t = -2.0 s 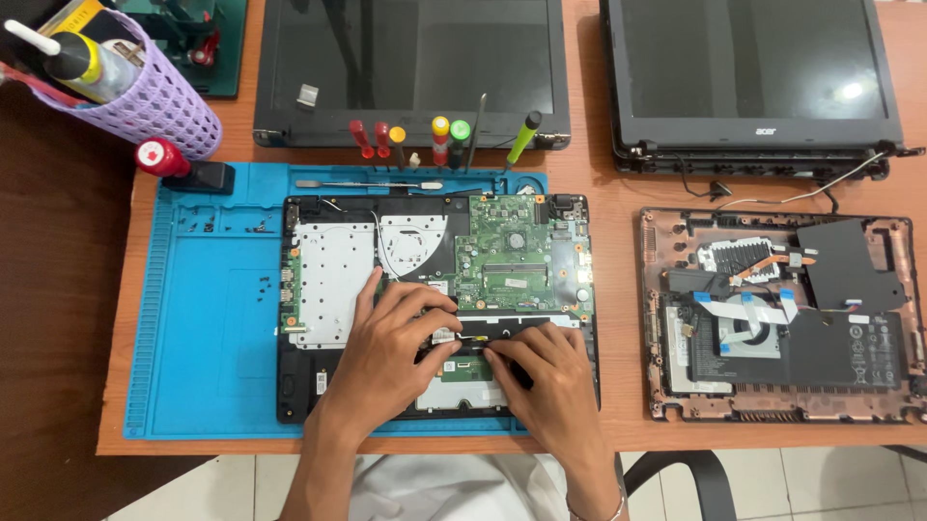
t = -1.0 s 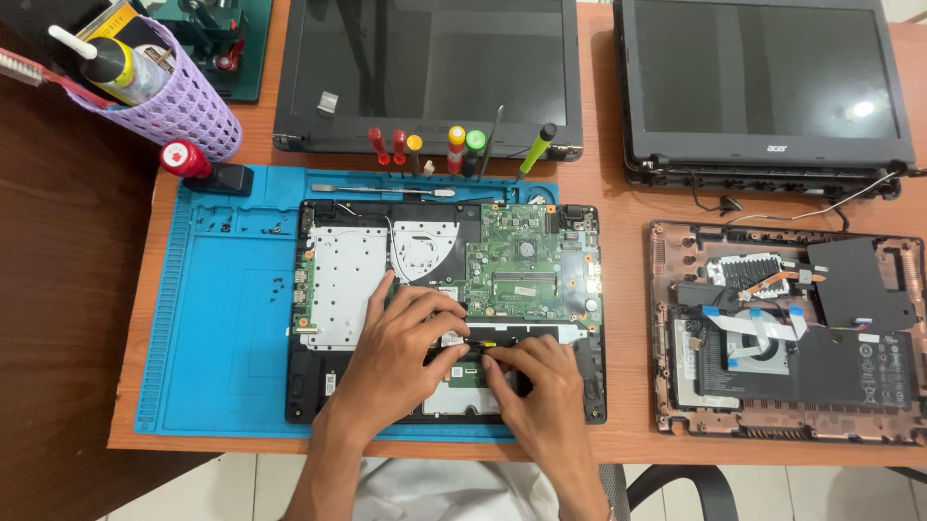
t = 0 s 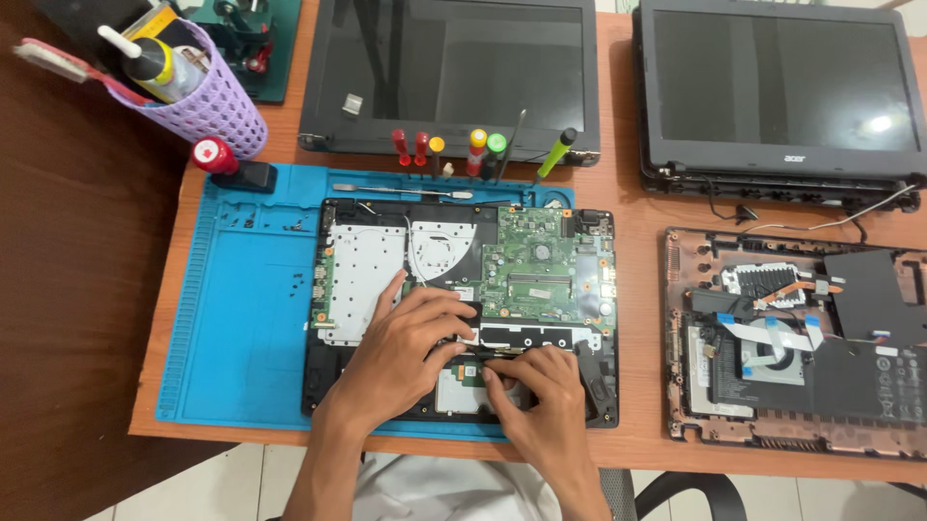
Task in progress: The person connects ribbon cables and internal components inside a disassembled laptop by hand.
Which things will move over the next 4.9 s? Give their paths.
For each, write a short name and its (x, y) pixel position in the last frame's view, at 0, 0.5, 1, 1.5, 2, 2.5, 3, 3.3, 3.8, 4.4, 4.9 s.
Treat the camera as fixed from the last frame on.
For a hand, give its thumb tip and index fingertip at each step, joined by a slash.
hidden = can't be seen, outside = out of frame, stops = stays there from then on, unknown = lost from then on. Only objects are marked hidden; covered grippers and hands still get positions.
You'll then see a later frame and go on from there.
left hand: (461, 350)/(466, 343) (460, 347)/(463, 340) (454, 344)/(456, 340) (446, 354)/(454, 345) (372, 347)/(382, 334) (401, 366)/(403, 349) (379, 360)/(383, 347) stops
right hand: (488, 376)/(489, 364) (477, 371)/(479, 363) (465, 376)/(465, 364) (466, 379)/(465, 369) (467, 398)/(464, 384) (449, 394)/(461, 372) (440, 368)/(444, 350) (444, 366)/(445, 348) (444, 367)/(443, 347) (440, 370)/(440, 355) (437, 362)/(432, 354)

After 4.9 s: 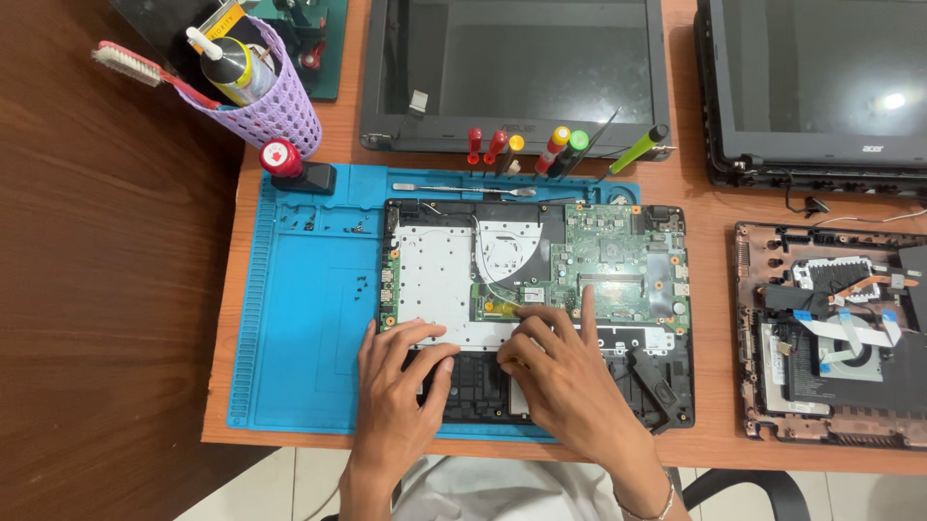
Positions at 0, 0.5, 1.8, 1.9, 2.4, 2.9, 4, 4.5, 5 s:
left hand: (448, 364)/(453, 352) (435, 360)/(450, 344) (403, 359)/(429, 338) (401, 360)/(427, 338) (419, 362)/(429, 346) (433, 361)/(429, 355) (424, 387)/(420, 382) (429, 399)/(425, 390) (425, 432)/(426, 420)
right hand: (513, 369)/(508, 361) (499, 371)/(498, 359) (492, 376)/(483, 366) (488, 373)/(479, 362) (476, 369)/(465, 359) (477, 367)/(467, 355) (462, 385)/(461, 372) (465, 384)/(463, 374) (464, 389)/(461, 381)

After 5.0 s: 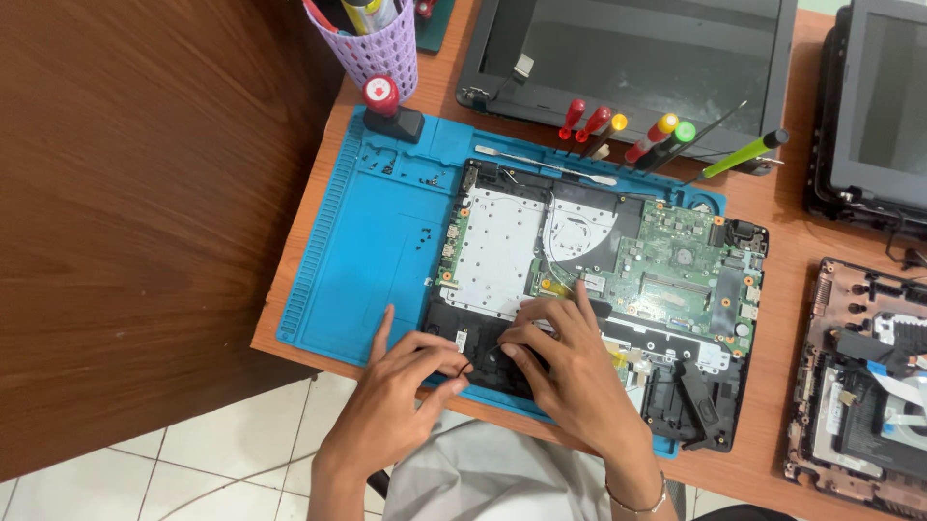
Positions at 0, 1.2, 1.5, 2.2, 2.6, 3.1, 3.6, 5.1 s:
long black speaker module: (697, 399) (697, 399) (697, 399) (708, 394) (707, 402) (720, 382) (803, 398) outside
short black speaker module: (439, 327) (438, 332) (431, 347) (438, 337) (449, 334) (492, 324) (646, 357) outside
left hand: (461, 384)/(463, 374) (437, 343)/(438, 331) (453, 358)/(444, 335) (455, 348)/(437, 308) (473, 346)/(458, 303) (521, 334)/(514, 295) (690, 357)/(687, 323) outside
right hand: (510, 352)/(509, 343) (504, 356)/(499, 346) (509, 352)/(507, 340) (694, 393)/(724, 352) (691, 405)/(717, 376) (708, 395)/(733, 368) (787, 405)/(800, 390) outside

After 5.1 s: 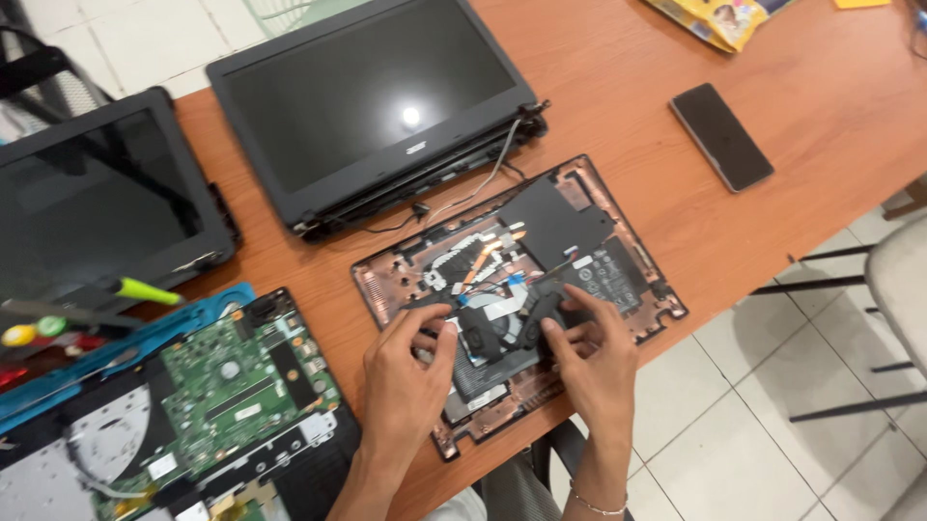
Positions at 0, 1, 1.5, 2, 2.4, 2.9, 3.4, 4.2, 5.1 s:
opened laptop with exposed motherboard: (159, 463) (159, 463) (169, 483) (145, 482) (128, 489) (95, 508) stops
long black speaker module: (542, 311) (497, 331) stops
left hand: (452, 329)/(447, 314) outside outside outside outside outside outside outside outside
right hand: (548, 326)/(566, 292) (323, 401)/(322, 356) (330, 389)/(330, 352) (322, 386)/(323, 356) (319, 389)/(320, 360) (295, 408)/(295, 360) (242, 476)/(221, 444) (219, 518)/(217, 508) (317, 419)/(321, 364)

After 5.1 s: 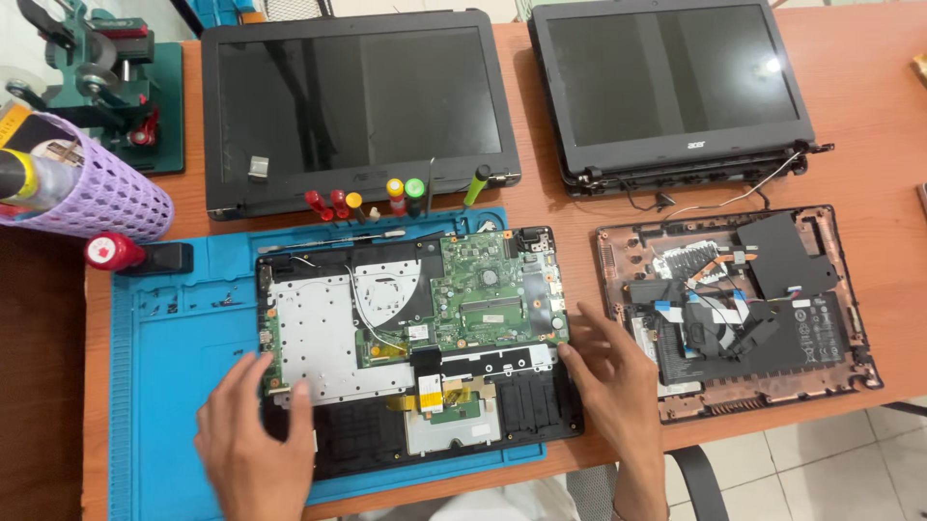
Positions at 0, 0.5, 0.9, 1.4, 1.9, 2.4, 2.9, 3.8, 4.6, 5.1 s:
left hand: (305, 388)/(271, 361) (297, 412)/(266, 397) (292, 408)/(268, 400) (289, 411)/(267, 407) (452, 470)/(437, 408) (460, 459)/(457, 438) (465, 463)/(468, 455) (445, 473)/(449, 444) (444, 474)/(453, 446) (454, 466)/(462, 436)
right hand: (563, 349)/(580, 304) (568, 355)/(575, 327) (567, 354)/(577, 335) (569, 353)/(581, 332) (570, 375)/(580, 333) (592, 386)/(579, 346) (592, 390)/(576, 347) (572, 399)/(575, 346) (583, 402)/(584, 346) (582, 408)/(583, 355)

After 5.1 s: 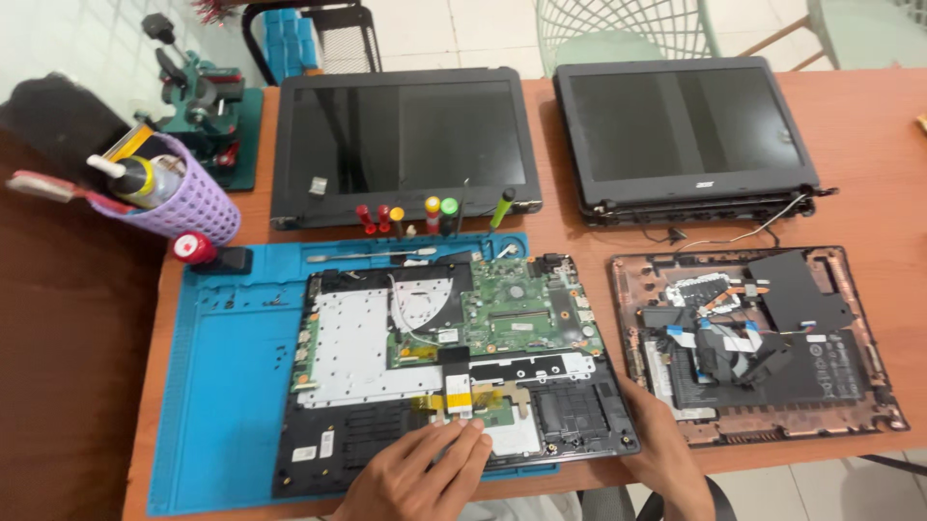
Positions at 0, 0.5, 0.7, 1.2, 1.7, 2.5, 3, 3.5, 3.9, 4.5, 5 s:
opened laptop with exposed motherboard: (450, 368) (441, 342) (432, 320) (443, 348) (453, 364) (454, 370) (456, 366) (459, 368) (454, 376) (455, 376) (443, 372)
left hand: (471, 468)/(480, 439) (459, 420)/(474, 383) (468, 375)/(468, 335) (470, 431)/(473, 403) (466, 462)/(471, 447) (333, 401)/(310, 378) (313, 397)/(301, 397) (312, 407)/(311, 405) (310, 422)/(302, 419) (306, 421)/(296, 422) (300, 418)/(290, 416)
right hand: (596, 429)/(597, 377) (586, 420)/(598, 413) (582, 416)/(588, 366) (610, 416)/(597, 392) (626, 362)/(608, 357) (586, 363)/(587, 335) (592, 358)/(591, 344) (603, 355)/(597, 342) (605, 356)/(597, 342) (620, 359)/(609, 352) (588, 365)/(592, 367)

